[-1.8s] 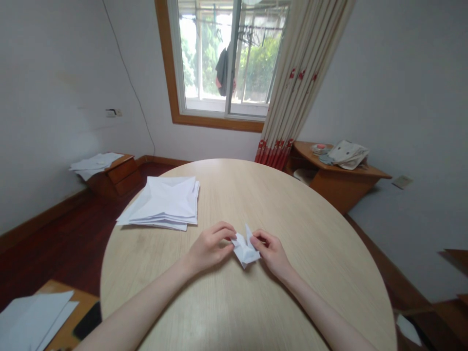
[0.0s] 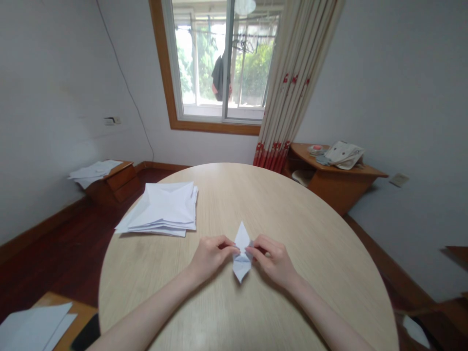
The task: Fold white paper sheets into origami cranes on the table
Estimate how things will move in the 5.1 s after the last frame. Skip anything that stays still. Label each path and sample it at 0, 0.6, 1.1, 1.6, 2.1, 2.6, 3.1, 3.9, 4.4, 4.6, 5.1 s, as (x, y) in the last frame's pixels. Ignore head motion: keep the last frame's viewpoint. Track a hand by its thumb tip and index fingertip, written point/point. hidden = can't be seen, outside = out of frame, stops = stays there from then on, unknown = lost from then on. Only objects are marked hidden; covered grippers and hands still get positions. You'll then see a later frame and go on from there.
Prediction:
white origami crane: (241, 254) (252, 238) (270, 228) (302, 219) (306, 222) (308, 221) (310, 220) stops
left hand: (236, 247)/(237, 249) (244, 243)/(236, 255) (260, 231)/(255, 239) (280, 217)/(279, 220) (282, 214)/(285, 218) (290, 210)/(290, 216) (278, 204)/(277, 212) (243, 208)/(242, 213) (195, 212)/(195, 204) (192, 218)/(189, 206) (190, 224)/(189, 209)
right hand: (248, 246)/(252, 258) (267, 230)/(263, 240) (279, 219)/(277, 227) (312, 212)/(312, 221) (324, 212)/(321, 222) (327, 215)/(333, 213) (325, 215)/(338, 208) (308, 214)/(318, 207) (269, 221)/(274, 206) (243, 231)/(243, 215) (233, 237)/(228, 226)

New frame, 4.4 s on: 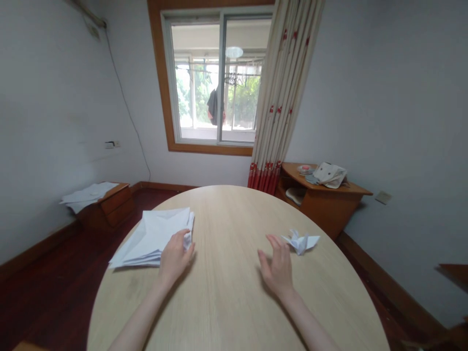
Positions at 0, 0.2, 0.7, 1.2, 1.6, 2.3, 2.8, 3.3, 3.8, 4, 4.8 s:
white square paper sheet: (159, 234) (159, 234) (159, 234) (159, 234) (159, 234) (165, 228) (198, 232) (228, 247) (232, 255) stops
left hand: (191, 242)/(191, 232) (188, 247)/(185, 234) (186, 254)/(185, 237) (183, 252)/(186, 245) (183, 250)/(181, 240) (173, 248)/(179, 234) (200, 259)/(210, 246) (223, 286)/(231, 277) (222, 284)/(229, 266) (226, 292)/(231, 263) (221, 297)/(230, 276)
right hand: (262, 250)/(266, 234) (238, 260)/(237, 244) (228, 267)/(223, 256) (229, 267)/(224, 258) (230, 267)/(224, 259) (230, 272)/(224, 267) (238, 263)/(232, 254) (248, 264)/(236, 255) (247, 276)/(232, 257) (247, 276)/(233, 257) (252, 280)/(235, 261)

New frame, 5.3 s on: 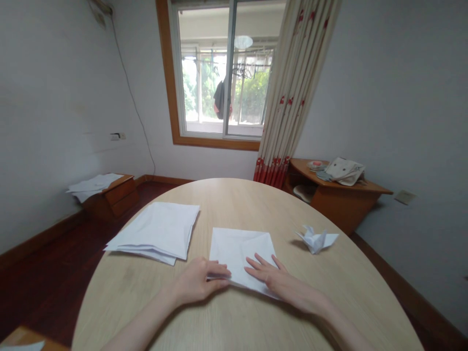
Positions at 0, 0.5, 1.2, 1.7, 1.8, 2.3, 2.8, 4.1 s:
white square paper sheet: (244, 256) (241, 259) (240, 268) stops
left hand: (228, 283)/(233, 280) (222, 256)/(222, 265) (214, 249)/(208, 233) (227, 266)/(234, 247) (230, 269)/(235, 249) (234, 282)/(235, 258) (235, 284)/(235, 257) (209, 287)/(220, 256)
right hand: (259, 280)/(244, 268) (298, 270)/(255, 260) (265, 257)/(265, 242) (249, 276)/(241, 250) (245, 277)/(239, 249) (243, 280)/(238, 258) (241, 284)/(235, 257) (270, 292)/(261, 251)

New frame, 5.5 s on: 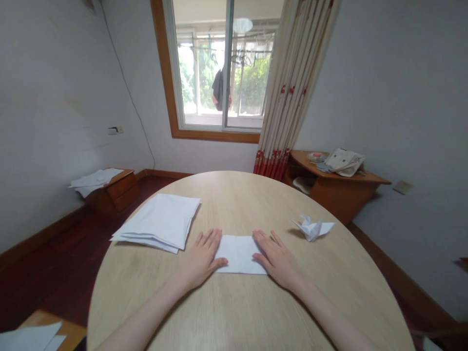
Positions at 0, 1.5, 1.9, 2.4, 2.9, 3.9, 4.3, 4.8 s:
white square paper sheet: (239, 253) (242, 258) (244, 251) (243, 249) (243, 256) (239, 278) (238, 266) (237, 259)
left hand: (226, 259)/(223, 234) (237, 273)/(235, 233) (232, 254)/(232, 227) (224, 252)/(226, 227) (217, 249)/(224, 232) (225, 253)/(231, 245) (229, 261)/(234, 253) (233, 269)/(236, 253)
right hand: (254, 254)/(250, 235) (257, 252)/(250, 234) (264, 251)/(257, 234) (275, 255)/(262, 243) (280, 247)/(270, 240) (248, 269)/(238, 253) (250, 263)/(242, 247) (250, 263)/(241, 250)

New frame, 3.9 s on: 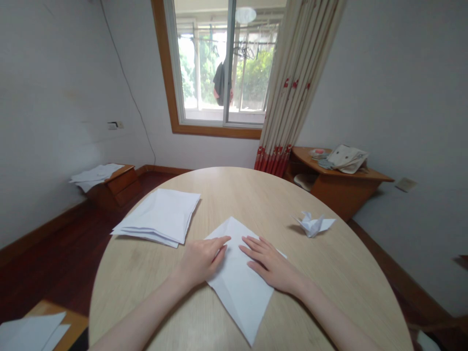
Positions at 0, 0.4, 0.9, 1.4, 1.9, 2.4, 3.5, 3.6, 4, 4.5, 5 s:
white square paper sheet: (238, 272) (237, 260) (237, 253) (238, 251) (239, 251) (240, 251) (240, 248) (240, 248) (240, 250) (240, 254) (241, 258)
left hand: (225, 247)/(230, 240) (229, 255)/(234, 248) (232, 263)/(236, 247) (237, 280)/(238, 246) (227, 254)/(235, 246) (218, 247)/(216, 224) (212, 242)/(202, 208) (211, 241)/(201, 208) (210, 239)/(210, 209) (214, 233)/(215, 220) (213, 236)/(216, 238)
right hand: (247, 263)/(238, 247) (249, 257)/(242, 242) (249, 257)/(241, 245) (249, 259)/(238, 248) (250, 254)/(241, 250) (257, 246)/(257, 227) (266, 241)/(275, 212) (266, 240)/(278, 211) (266, 239)/(269, 214) (270, 236)/(266, 223) (277, 241)/(267, 241)

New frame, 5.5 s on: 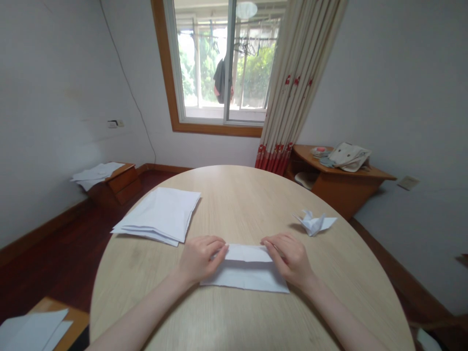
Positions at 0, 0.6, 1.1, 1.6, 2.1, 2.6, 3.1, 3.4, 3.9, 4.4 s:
white square paper sheet: (244, 263) (241, 253) stops
left hand: (226, 246)/(226, 252) (226, 250)/(232, 249) (229, 257)/(236, 241) (230, 257)/(237, 241) (234, 257)/(238, 241) (235, 258)/(235, 238) (236, 257)/(229, 235) (236, 256)/(220, 235) (236, 260)/(227, 234) (238, 263)/(238, 242)
right hand: (268, 244)/(261, 247) (257, 250)/(249, 248) (250, 255)/(239, 244) (249, 254)/(236, 240) (245, 253)/(238, 238) (245, 254)/(241, 237) (245, 253)/(251, 235) (245, 252)/(256, 235) (247, 253)/(255, 232) (248, 255)/(250, 234)

